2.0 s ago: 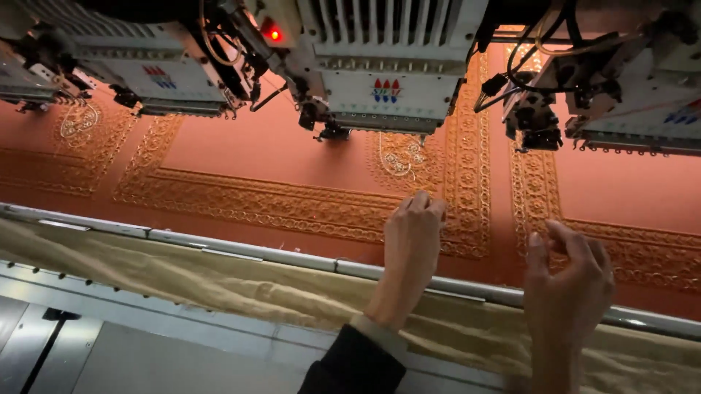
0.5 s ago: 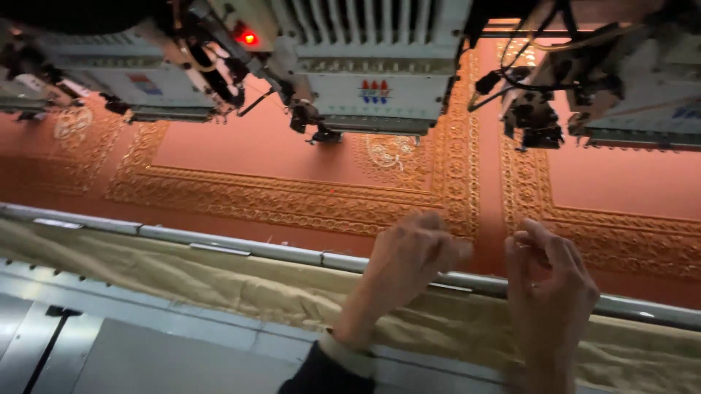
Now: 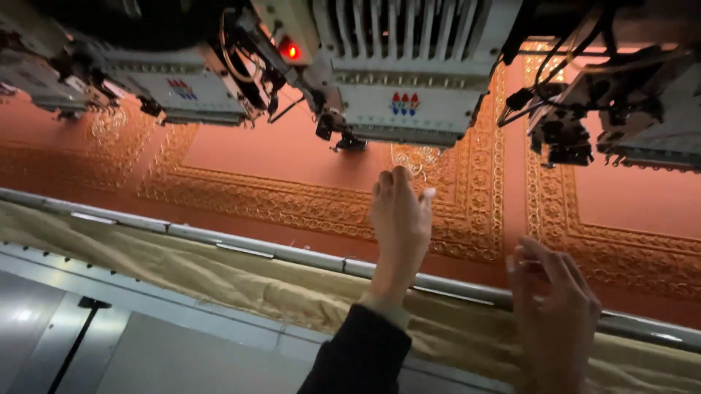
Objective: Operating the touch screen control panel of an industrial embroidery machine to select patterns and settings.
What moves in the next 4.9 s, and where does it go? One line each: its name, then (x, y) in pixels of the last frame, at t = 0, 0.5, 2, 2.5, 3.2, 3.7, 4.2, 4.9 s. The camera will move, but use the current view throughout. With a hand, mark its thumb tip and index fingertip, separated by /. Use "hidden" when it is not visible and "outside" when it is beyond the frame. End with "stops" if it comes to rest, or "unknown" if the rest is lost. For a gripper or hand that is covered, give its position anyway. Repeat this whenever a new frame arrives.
left hand: (430, 191)/(413, 179) (411, 157)/(408, 158) (462, 268)/(487, 246) (540, 342)/(493, 339) (485, 305)/(492, 322) (435, 293)/(447, 279) (394, 386)/(405, 342) (398, 380)/(406, 343)
right hand: (517, 258)/(520, 240) (517, 259)/(522, 239) (444, 283)/(454, 245) unknown

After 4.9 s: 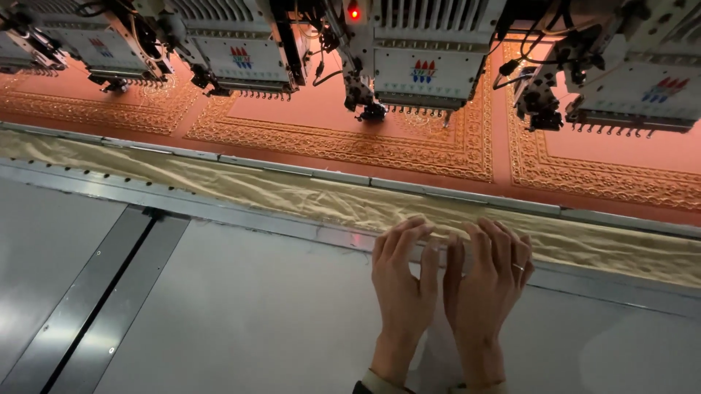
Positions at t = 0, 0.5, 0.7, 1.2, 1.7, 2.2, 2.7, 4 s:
left hand: (432, 243)/(434, 229) (438, 271)/(441, 255) (420, 344)/(422, 321) outside unknown
right hand: (456, 236)/(462, 230) (456, 267)/(465, 250) (456, 327)/(463, 315) outside unknown

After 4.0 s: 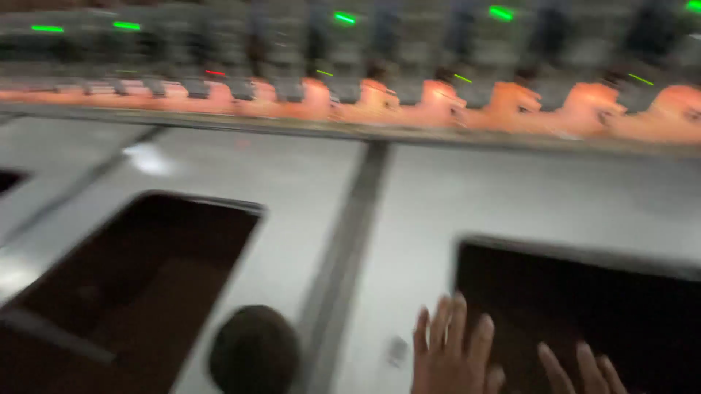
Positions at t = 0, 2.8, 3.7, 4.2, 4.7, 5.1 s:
left hand: (503, 362)/(484, 317) outside outside unknown

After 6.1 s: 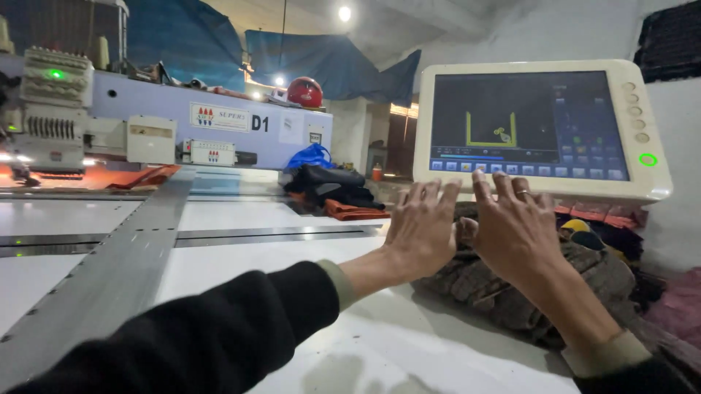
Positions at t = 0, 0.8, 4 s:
left hand: (448, 222)/(459, 182) (420, 211)/(425, 171) outside
right hand: (465, 226)/(479, 169) (459, 202)/(460, 160) outside

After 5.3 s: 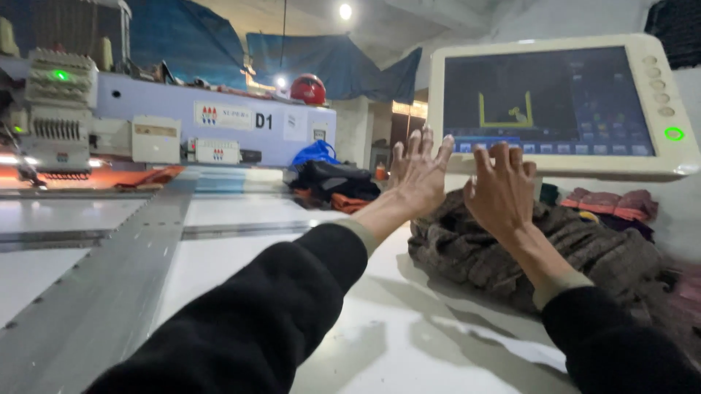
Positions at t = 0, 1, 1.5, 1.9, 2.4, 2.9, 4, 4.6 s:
left hand: (430, 181)/(450, 136) (430, 176)/(437, 125) (417, 174)/(430, 128) (428, 206)/(433, 179) outside outside outside unknown
right hand: (473, 177)/(479, 153) (462, 175)/(463, 134) (487, 164)/(485, 138) (447, 208)/(439, 199) outside outside outside unknown

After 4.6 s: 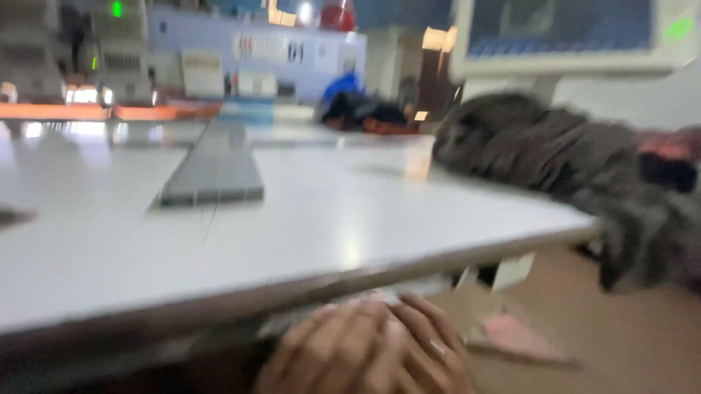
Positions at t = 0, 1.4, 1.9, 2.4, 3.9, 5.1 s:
left hand: (382, 369)/(396, 325) (469, 33)/outside (486, 37)/outside (510, 32)/(511, 12) (493, 61)/(504, 29) (499, 65)/(510, 34)
right hand: (381, 359)/(371, 331) (499, 61)/(501, 44) (494, 63)/(497, 42) (522, 37)/(520, 23) (509, 70)/(520, 41) (509, 72)/(520, 43)

